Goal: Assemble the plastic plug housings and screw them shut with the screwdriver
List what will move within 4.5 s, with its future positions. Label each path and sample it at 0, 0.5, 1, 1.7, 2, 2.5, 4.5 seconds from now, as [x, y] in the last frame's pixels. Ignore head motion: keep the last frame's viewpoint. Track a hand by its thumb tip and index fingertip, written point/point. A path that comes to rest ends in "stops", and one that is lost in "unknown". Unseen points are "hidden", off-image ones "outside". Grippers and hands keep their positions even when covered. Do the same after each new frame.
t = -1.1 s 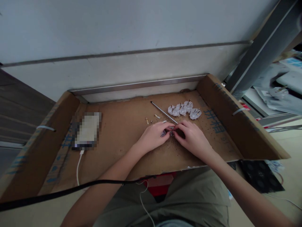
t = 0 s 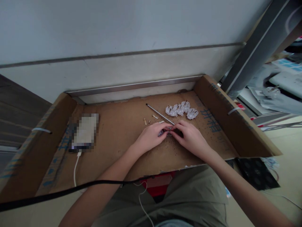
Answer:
left hand: [166, 133]/[173, 128] [165, 133]/[171, 128] [168, 135]/[172, 127] [170, 136]/[173, 129] [118, 135]/[116, 123] [104, 132]/[98, 122] [168, 134]/[168, 134]

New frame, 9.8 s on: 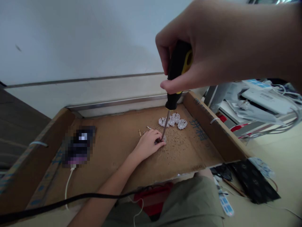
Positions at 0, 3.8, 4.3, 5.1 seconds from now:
black and yellow screwdriver: [170, 107] hidden hidden [188, 121]
white plastic plug base: [157, 141] [151, 148] [158, 144] [157, 144]
left hand: [166, 144]/[162, 142] [90, 149]/[82, 135] [166, 145]/[164, 143] [165, 144]/[164, 143]

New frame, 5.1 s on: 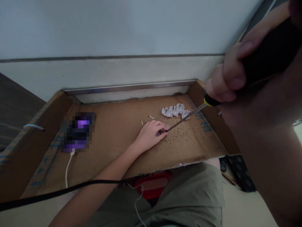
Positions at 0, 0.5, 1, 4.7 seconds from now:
black and yellow screwdriver: [206, 103] [207, 104] [206, 105] [194, 87]

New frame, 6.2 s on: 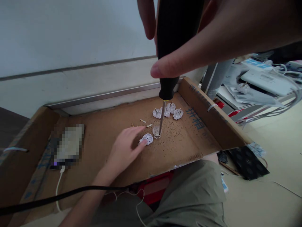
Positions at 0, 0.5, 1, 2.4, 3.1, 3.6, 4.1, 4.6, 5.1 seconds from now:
black and yellow screwdriver: hidden hidden [187, 121] [173, 133] stops
white plastic plug base: [147, 139] [153, 138] [156, 143] [145, 145] [149, 143] [149, 142] [144, 144] stops
clear plastic plug cover: [157, 131] [159, 132] [161, 137] [157, 135] [157, 135] [156, 135] stops
left hand: [144, 140]/[144, 129] [160, 139]/[158, 137] [161, 143]/[163, 140] [117, 138]/[108, 123] [157, 140]/[157, 139] [156, 140]/[156, 137] [127, 141]/[126, 129] [88, 151]/[77, 140] [146, 143]/[149, 136]

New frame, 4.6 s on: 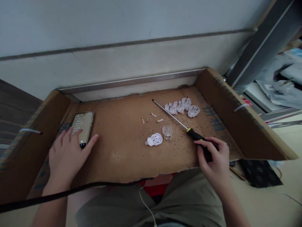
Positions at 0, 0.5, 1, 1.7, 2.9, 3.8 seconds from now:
black and yellow screwdriver: [187, 130] [187, 130] [187, 130] [187, 130] [182, 126] [191, 131]
clear plastic plug cover: [168, 132] [168, 132] [169, 131] [168, 132] [166, 132] [158, 119]
left hand: [97, 139]/[86, 127] [157, 139]/[160, 131] [168, 137]/[172, 137] [168, 137]/[171, 137] [151, 115]/[152, 114] [151, 117]/[157, 114]
right hand: [200, 149]/[197, 143] [200, 148]/[197, 142] [199, 148]/[197, 142] [199, 148]/[197, 142] [180, 142]/[183, 126] [159, 116]/[156, 110]

